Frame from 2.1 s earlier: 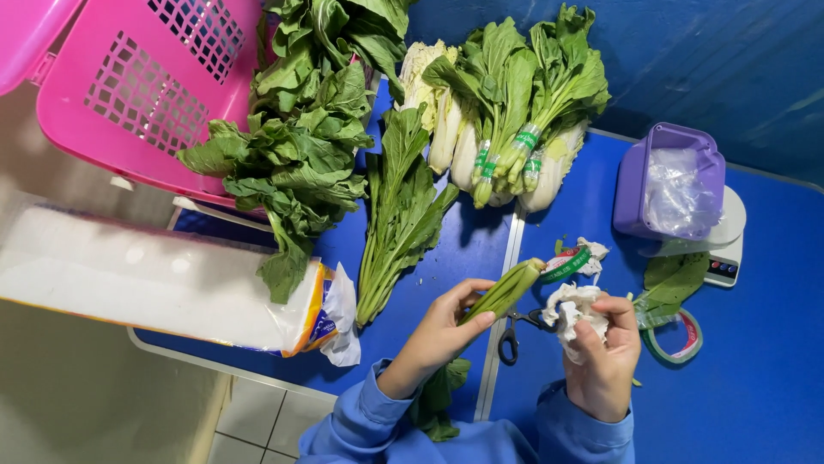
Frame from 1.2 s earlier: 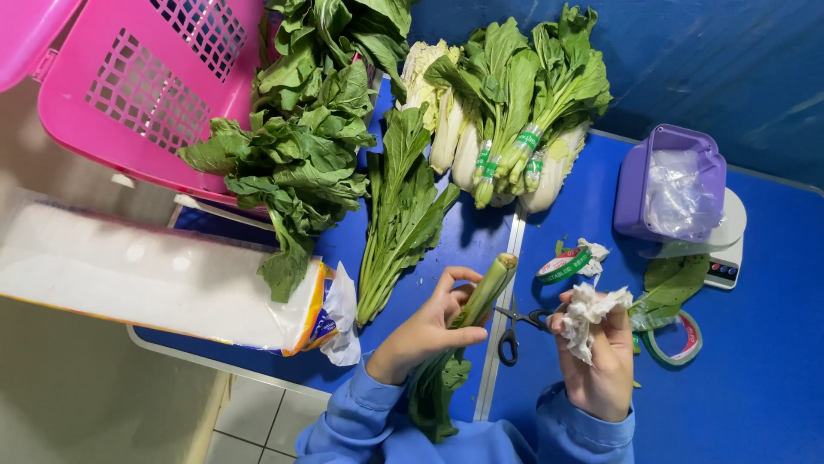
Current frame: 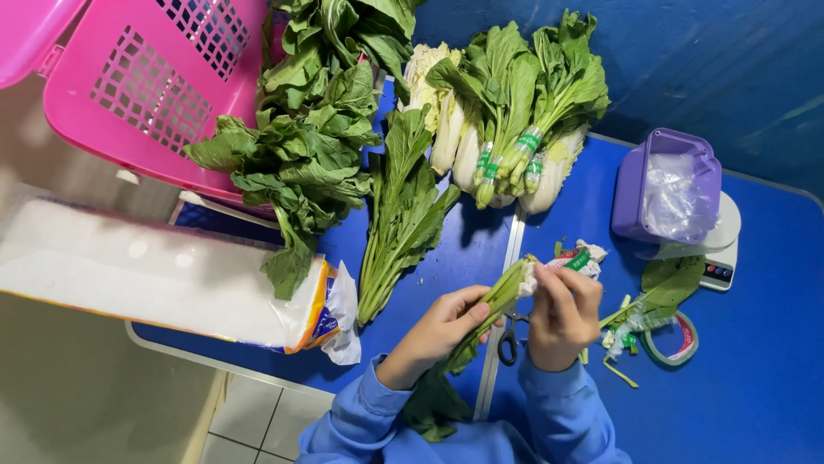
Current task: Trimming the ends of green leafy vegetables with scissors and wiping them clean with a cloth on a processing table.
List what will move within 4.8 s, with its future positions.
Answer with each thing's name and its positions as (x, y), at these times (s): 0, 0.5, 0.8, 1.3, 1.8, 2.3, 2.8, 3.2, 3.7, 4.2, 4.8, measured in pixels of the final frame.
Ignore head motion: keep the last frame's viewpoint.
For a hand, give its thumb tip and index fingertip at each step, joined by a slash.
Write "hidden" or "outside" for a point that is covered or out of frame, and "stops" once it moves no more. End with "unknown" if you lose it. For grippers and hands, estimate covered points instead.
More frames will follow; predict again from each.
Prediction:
crumpled white wiping tissue: (528, 281) (514, 327) (551, 286) (540, 292) (529, 295) (519, 297) (501, 316) (505, 304) (510, 283) (500, 294) (525, 270)
left hand: (492, 300)/(510, 297) (492, 302)/(515, 301) (487, 302)/(511, 304) (485, 303)/(509, 300) (481, 299)/(502, 299) (479, 301)/(502, 293) (475, 301)/(500, 290) (481, 302)/(504, 295) (480, 299)/(502, 288) (481, 300)/(500, 299) (482, 306)/(491, 287)
right hand: (545, 266)/(537, 262) (512, 296)/(508, 301) (550, 262)/(543, 265) (549, 275)/(535, 276) (536, 288)/(565, 307) (533, 295)/(539, 299) (506, 314)/(513, 305) (509, 301)/(519, 295) (514, 287)/(518, 284) (498, 303)/(504, 298) (530, 266)/(528, 268)

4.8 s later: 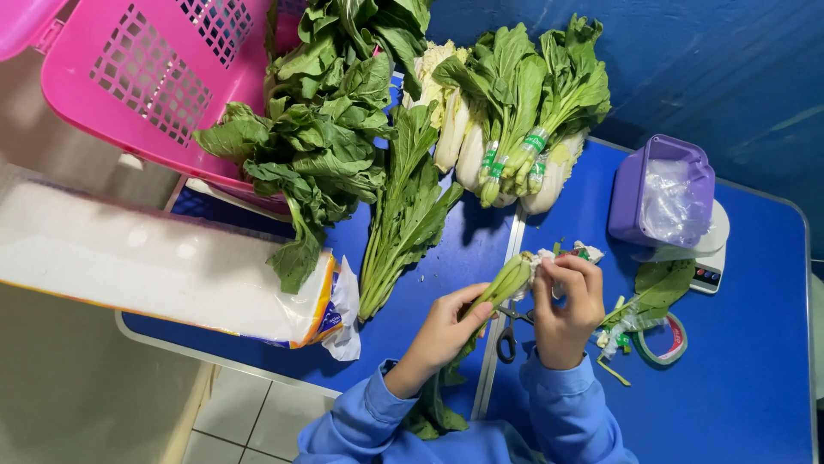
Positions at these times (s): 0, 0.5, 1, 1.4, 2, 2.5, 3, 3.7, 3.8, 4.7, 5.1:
leafy green stalk: (469, 338) (471, 313) (497, 306) (490, 303) (485, 319) (463, 332) (427, 337) (426, 344) (425, 346) (457, 322) (480, 327)
crumpled white wiping tissue: (537, 267) (521, 272) (536, 270) (532, 278) (545, 291) (518, 271) (482, 311) (482, 313) (481, 314) (537, 303) (535, 306)
left hand: (492, 301)/(501, 283) (492, 303)/(505, 275) (496, 311)/(506, 283) (492, 306)/(506, 283) (498, 307)/(517, 294) (479, 287)/(492, 270) (436, 264)/(443, 264) (433, 267)/(440, 268) (434, 267)/(441, 268) (474, 281)/(476, 264) (503, 297)/(511, 274)
right hand: (542, 263)/(541, 265) (521, 276)/(526, 273) (544, 267)/(545, 264) (542, 279)/(539, 277) (556, 283)/(553, 294) (534, 267)/(527, 271) (493, 301)/(493, 300) (491, 306)/(493, 307) (492, 308)/(493, 308) (550, 294)/(554, 291) (549, 304)/(554, 299)

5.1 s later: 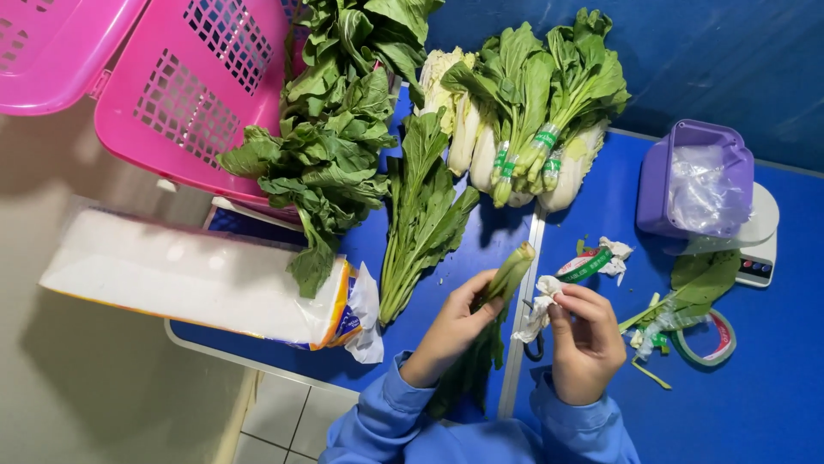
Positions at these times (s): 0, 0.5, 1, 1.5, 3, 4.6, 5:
leafy green stalk: (484, 330) (505, 312) (502, 307) (504, 337) (473, 356) (460, 333) (459, 334)
crumpled white wiping tissue: (538, 307) (534, 290) (523, 309) (553, 332) (545, 331) stops
left hand: (505, 299)/(515, 276) (523, 312)/(532, 285) (512, 308)/(520, 279) (517, 341)/(521, 315) (497, 362)/(490, 312) (461, 261)/(470, 263) (421, 299)/(409, 286)
right hand: (552, 305)/(557, 300) (548, 278)/(548, 276) (533, 302)/(526, 302) (564, 332)/(561, 333) (556, 325)/(557, 322) (700, 262)/(656, 280) (605, 312)/(586, 310)

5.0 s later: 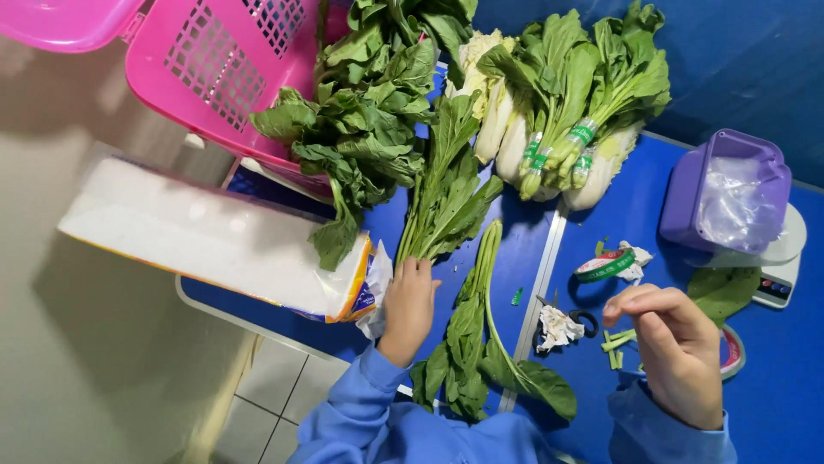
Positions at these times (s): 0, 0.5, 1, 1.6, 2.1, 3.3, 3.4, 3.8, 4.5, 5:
leafy green stalk: (440, 188) (439, 191) (439, 191) (452, 207) (470, 211) (556, 210) (562, 208) (567, 216) (568, 218) (569, 236)
crumpled white wiping tissue: (558, 327) (558, 327) (558, 327) (558, 327) (558, 327) (550, 321) (552, 321) (542, 347) (549, 312) (537, 324)
left hand: (438, 283)/(427, 269) (407, 285)/(400, 266) (413, 256)/(405, 242) (457, 311)/(449, 273) (398, 257)/(392, 222) (515, 325)/(524, 272) (516, 329)/(531, 283) (522, 340)/(535, 289) (525, 337)/(535, 279) (517, 347)/(522, 268)
right hand: (646, 313)/(625, 309) (614, 322)/(599, 324) (496, 340)/(484, 335) (468, 273)/(447, 283) (479, 286)/(466, 285) (544, 341)/(550, 313) (554, 331)/(553, 315) (549, 357)/(545, 356) (561, 322)/(549, 314) (538, 342)/(531, 326)

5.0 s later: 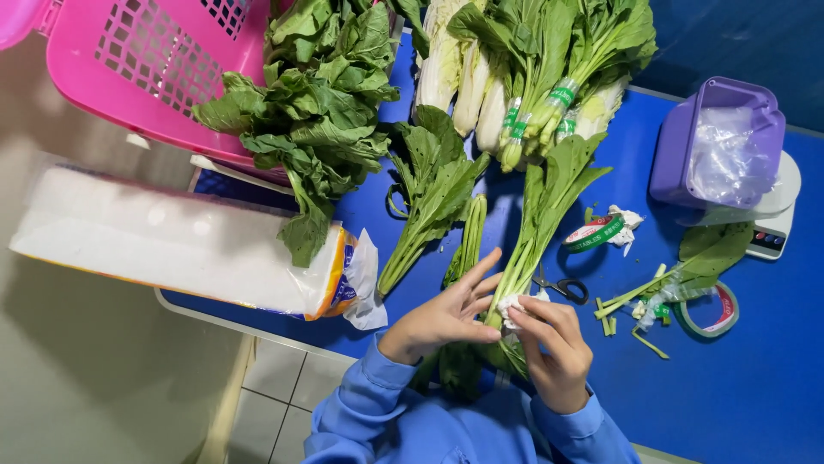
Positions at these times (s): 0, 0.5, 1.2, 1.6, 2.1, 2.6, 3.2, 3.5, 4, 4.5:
leafy green stalk: (547, 213) (556, 235) (557, 227) (565, 230) (565, 237) (577, 252) (580, 262) (569, 256) (551, 252) (546, 247)
crumpled white wiping tissue: (518, 309) (553, 287) (529, 303) (520, 301) (516, 301) (510, 295) (573, 297) (567, 303) (600, 299) (541, 288)
left hand: (497, 335)/(501, 250) (499, 333)/(520, 269) (507, 346)/(523, 274) (511, 350)/(523, 277) (517, 346)/(526, 278) (513, 347)/(522, 269) (511, 330)/(516, 275) (509, 303)/(504, 274) (477, 294)/(477, 275) (474, 301)/(483, 279)
right hand: (519, 328)/(511, 312) (558, 302)/(544, 288) (532, 309)/(510, 309) (534, 303)/(510, 304) (528, 317)/(508, 305) (537, 285)/(512, 290) (591, 302)/(581, 277) (604, 305)/(589, 294) (605, 299)/(625, 291) (539, 305)/(557, 280)

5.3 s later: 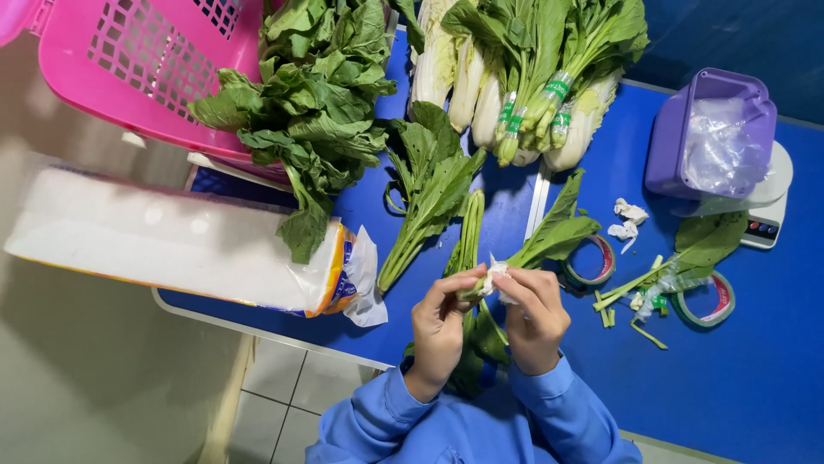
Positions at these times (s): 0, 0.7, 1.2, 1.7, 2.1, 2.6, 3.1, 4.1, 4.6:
leafy green stalk: (475, 322) (475, 322) (475, 322) (475, 322) (475, 322) (475, 322) (475, 322) (445, 311) (454, 308)
leafy green stalk: (536, 245) (521, 238) (520, 239) (519, 236) (520, 236) (530, 237) (531, 252) (481, 301) (480, 301)
crumpled white wiping tissue: (496, 277) (507, 268) (507, 277) (503, 258) (507, 278) (505, 257) (500, 271) (592, 269) (592, 269)
left hand: (463, 303)/(477, 285) (473, 289)/(475, 266) (479, 287)/(486, 269) (470, 284)/(479, 264) (476, 281)/(457, 260) (473, 284)/(472, 263) (460, 282)/(470, 259) (493, 217)/(475, 191) (510, 212)/(475, 201)
right hand: (512, 288)/(497, 277) (514, 275)/(505, 267) (522, 275)/(499, 267) (512, 268)/(500, 252) (517, 283)/(505, 270) (516, 262)/(503, 253) (512, 276)/(497, 265) (467, 285)/(489, 251) (467, 292)/(489, 249)

